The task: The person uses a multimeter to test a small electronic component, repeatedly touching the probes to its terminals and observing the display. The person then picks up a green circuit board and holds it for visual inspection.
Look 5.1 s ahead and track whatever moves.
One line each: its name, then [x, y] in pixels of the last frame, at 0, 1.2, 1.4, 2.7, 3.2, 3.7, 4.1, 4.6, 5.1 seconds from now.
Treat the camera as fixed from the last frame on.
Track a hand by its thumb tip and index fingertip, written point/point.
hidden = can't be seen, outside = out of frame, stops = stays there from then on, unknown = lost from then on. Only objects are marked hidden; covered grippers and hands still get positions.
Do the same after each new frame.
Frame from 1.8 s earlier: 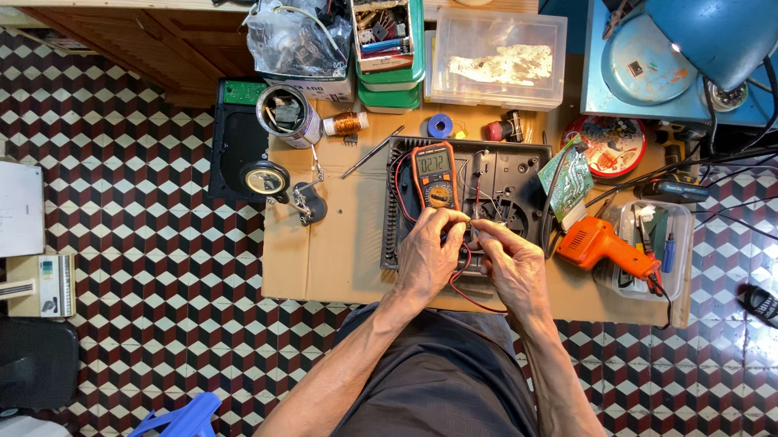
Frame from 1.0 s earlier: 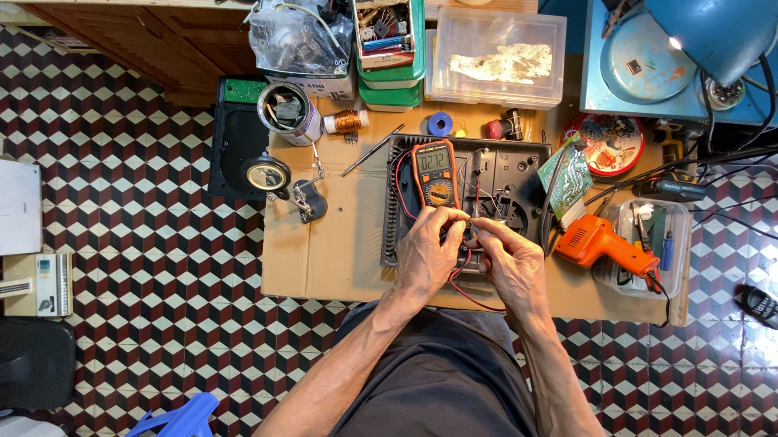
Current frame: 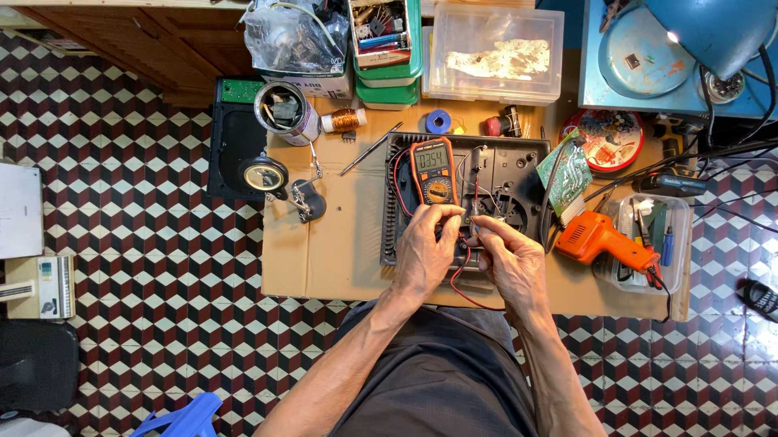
green circuit board with heatsink: [565, 177] [565, 177] [565, 177] [565, 177] [565, 177] [565, 177] [565, 177] [544, 178] [621, 141]
red multimeter probe: [474, 246] [415, 225] [385, 208] [358, 248] stops
small electronic component: [467, 220] hidden hidden [453, 233] [452, 234] [456, 257] hidden hidden hidden
left hand: [456, 217]/[456, 210] [392, 204]/[396, 201] [333, 195]/[336, 195] [440, 233]/[453, 242] [441, 234]/[450, 250] [444, 250]/[444, 259] [466, 229]/[462, 214] [499, 173]/[492, 169] [525, 159]/[520, 159]
right hand: [485, 232]/[476, 219] [421, 235]/[417, 219] [387, 222]/[391, 197] [457, 246]/[459, 233] [453, 248]/[456, 233] [463, 267]/[466, 259] [516, 297]/[513, 292] [527, 265]/[521, 262] [645, 194]/[633, 191]

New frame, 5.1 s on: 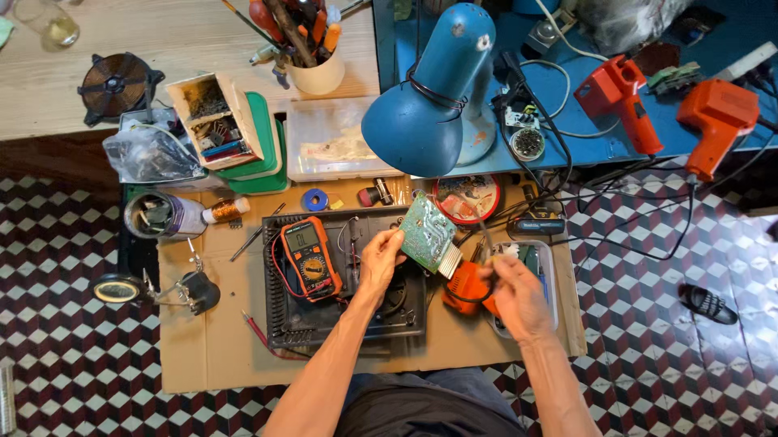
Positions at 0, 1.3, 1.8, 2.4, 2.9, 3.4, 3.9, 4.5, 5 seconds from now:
green circuit board with heatsink: [428, 234] [254, 323] [275, 303] [297, 285] [295, 280] [291, 277] [285, 276] [292, 270] [285, 263]
left hand: [400, 236]/[404, 234] [318, 249]/[344, 240] [328, 260]/[349, 257] [345, 248]/[362, 233] [349, 252]/[365, 244] [355, 250]/[365, 244] [354, 249]/[357, 252] [352, 251]/[357, 253] [356, 264]/[356, 250]
right hand: [500, 264]/[493, 261] [469, 260]/[469, 257] [479, 242]/[479, 238] [484, 247]/[485, 243] [480, 248]/[482, 245] [476, 250]/[479, 246] [472, 253]/[474, 249] [470, 253]/[470, 251] [464, 252]/[465, 249]

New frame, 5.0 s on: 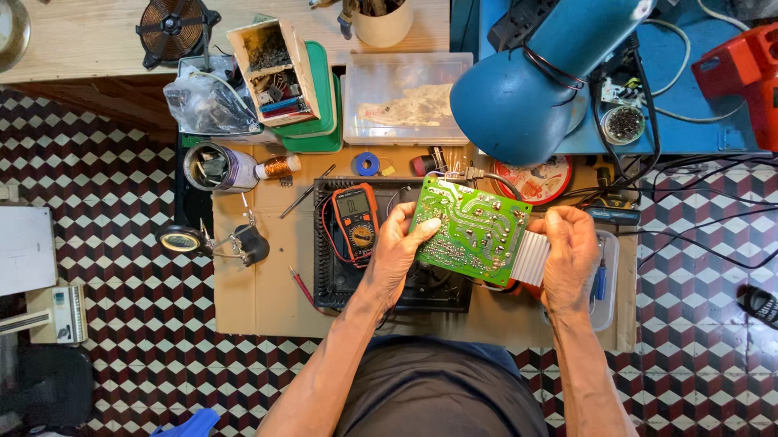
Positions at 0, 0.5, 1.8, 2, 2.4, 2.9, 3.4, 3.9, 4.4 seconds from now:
green circuit board with heatsink: [472, 232] [468, 226] [464, 226] [464, 236] [472, 240] [469, 239] [469, 218] [460, 198] [466, 211]
left hand: [435, 222]/[431, 207] [442, 226]/[431, 198] [465, 236]/[469, 215] [467, 244]/[468, 222] [465, 253]/[467, 231] [458, 250]/[463, 228] [457, 226]/[461, 205] [453, 209]/[447, 184] [426, 192]/[459, 210]
right hand: [554, 216]/[553, 213] [541, 214]/[540, 211] [492, 215]/[496, 211] [491, 218]/[493, 216] [506, 227]/[505, 223] [510, 228]/[507, 223] [509, 216]/[507, 211] [498, 197]/[494, 195] [508, 207]/[505, 203]

